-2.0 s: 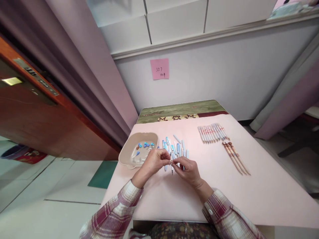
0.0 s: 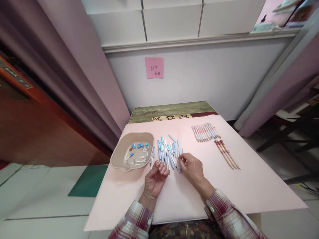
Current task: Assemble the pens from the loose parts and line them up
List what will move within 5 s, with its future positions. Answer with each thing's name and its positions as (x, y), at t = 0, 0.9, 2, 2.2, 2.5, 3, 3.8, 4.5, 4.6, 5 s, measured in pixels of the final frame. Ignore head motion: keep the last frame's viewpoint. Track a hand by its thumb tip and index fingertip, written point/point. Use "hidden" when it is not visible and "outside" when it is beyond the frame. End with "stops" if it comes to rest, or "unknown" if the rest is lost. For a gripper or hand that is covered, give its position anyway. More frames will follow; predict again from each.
brown patterned upper pen barrel: (159, 163) (165, 139) (171, 142) (170, 142) (169, 140) (172, 142) (168, 143) (169, 143) (168, 143) (165, 142)
white ink refill: hidden hidden (178, 154) (177, 155) (183, 155) (184, 145) (178, 147) (177, 148) (176, 149) (171, 144)
left hand: (158, 167)/(157, 166) (164, 140)/(164, 139) (169, 143)/(168, 141) (168, 143)/(168, 141) (167, 142)/(166, 141) (170, 145)/(169, 143) (169, 144)/(170, 143) (170, 144)/(170, 143) (169, 144)/(170, 144) (165, 143)/(165, 142)
right hand: (181, 159)/(180, 160) (183, 160)/(183, 162) (185, 161)/(184, 163) (186, 164)/(185, 168) (191, 161)/(191, 164) (193, 150)/(192, 151) (188, 152)/(187, 155) (185, 153)/(185, 157) (182, 153)/(182, 155) (186, 150)/(185, 152)

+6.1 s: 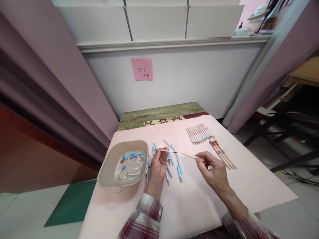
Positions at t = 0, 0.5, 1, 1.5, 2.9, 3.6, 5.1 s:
brown patterned upper pen barrel: (160, 149) (161, 150) (166, 151) (167, 152) (165, 151) (163, 151) (166, 150)
beige lower pen barrel: (190, 156) (188, 157) (181, 157) (181, 157) (179, 159) (172, 160) (179, 162)
left hand: (160, 150)/(160, 150) (161, 150)/(162, 150) (168, 151)/(168, 152) (170, 152)/(169, 152) (169, 152)/(168, 151) (163, 151)/(162, 148) (172, 154)/(172, 154)
right hand: (197, 160)/(197, 160) (194, 161)/(193, 162) (188, 162)/(186, 159) (188, 161)/(187, 159) unknown

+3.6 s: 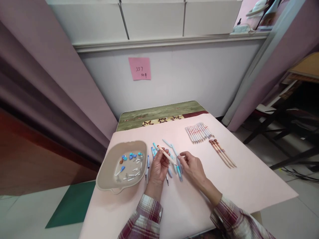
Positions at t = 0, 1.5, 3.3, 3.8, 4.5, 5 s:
brown patterned upper pen barrel: (161, 151) (165, 150) (175, 145) (174, 146) (174, 149) (177, 151)
beige lower pen barrel: (171, 160) (178, 162) (183, 155) (186, 151) (186, 152) (190, 157)
brown pen clicker cap: (121, 161) (121, 161) hidden (166, 139) (168, 145) (172, 147)
left hand: (162, 151)/(161, 148) (171, 154)/(171, 154) (119, 158)/(119, 158) (165, 139)/(166, 138) (169, 142)/(169, 141) (174, 146)/(170, 145)
right hand: (180, 157)/(179, 159) (178, 164)/(181, 166) (184, 155)/(181, 157) (190, 154)/(187, 154) (190, 156)/(187, 157) (192, 159)/(193, 161)

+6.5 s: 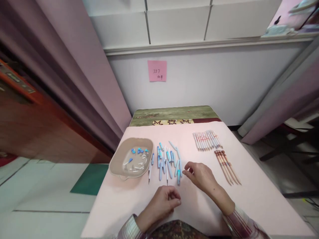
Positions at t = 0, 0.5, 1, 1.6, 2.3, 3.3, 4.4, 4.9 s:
blue upper pen barrel: (172, 156) (172, 156) (172, 156) (172, 156) hidden hidden (172, 153) (169, 163)
light blue pen barrel with turquoise section: (179, 177) (179, 177) (179, 177) (179, 173) (177, 166) (175, 168) stops
left hand: (179, 203)/(180, 202) (157, 190)/(159, 189) (149, 181)/(154, 176) (179, 185)/(185, 180) (178, 178)/(180, 175) (176, 177)/(176, 164) (169, 187)/(173, 187) (167, 159)/(167, 160)
right hand: (185, 171)/(186, 171) (184, 149)/(184, 153) (179, 171)/(183, 164) (181, 163)/(184, 167) (184, 153)/(183, 155) (179, 147)/(180, 150) (171, 157)/(173, 149) (167, 168)/(167, 152)

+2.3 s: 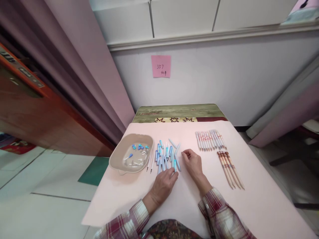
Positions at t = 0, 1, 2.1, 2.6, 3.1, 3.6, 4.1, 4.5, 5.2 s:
blue upper pen barrel: hidden hidden (171, 152) (166, 162) (166, 156) (173, 154) (170, 158) (172, 158) (171, 151)
left hand: (175, 177)/(178, 175) (174, 176)/(174, 163) (166, 185)/(169, 186) (164, 157)/(164, 158) (165, 159)/(164, 161) (124, 149)/(124, 150) (127, 158)/(129, 159) (132, 164)/(136, 164) (158, 149)/(158, 147)
right hand: (183, 152)/(183, 154) (179, 145)/(180, 149) (171, 156)/(173, 147) (164, 166)/(165, 150) (165, 160)/(165, 163) (173, 153)/(172, 151) (168, 159)/(170, 157) (168, 157)/(170, 159) (167, 152)/(169, 151)

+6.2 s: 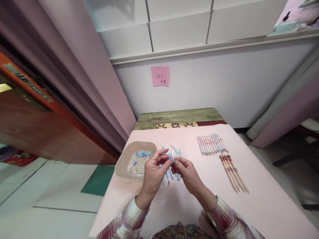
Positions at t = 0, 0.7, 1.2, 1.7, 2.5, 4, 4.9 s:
left hand: (172, 160)/(167, 150) (171, 160)/(167, 152) (144, 160)/(144, 160) (136, 170)/(137, 169) unknown
right hand: (176, 160)/(171, 160) (175, 164)/(177, 165) (174, 166)/(174, 163) (174, 166)/(174, 164) (173, 167)/(173, 166) (175, 165)/(171, 165) (176, 166)/(177, 172)

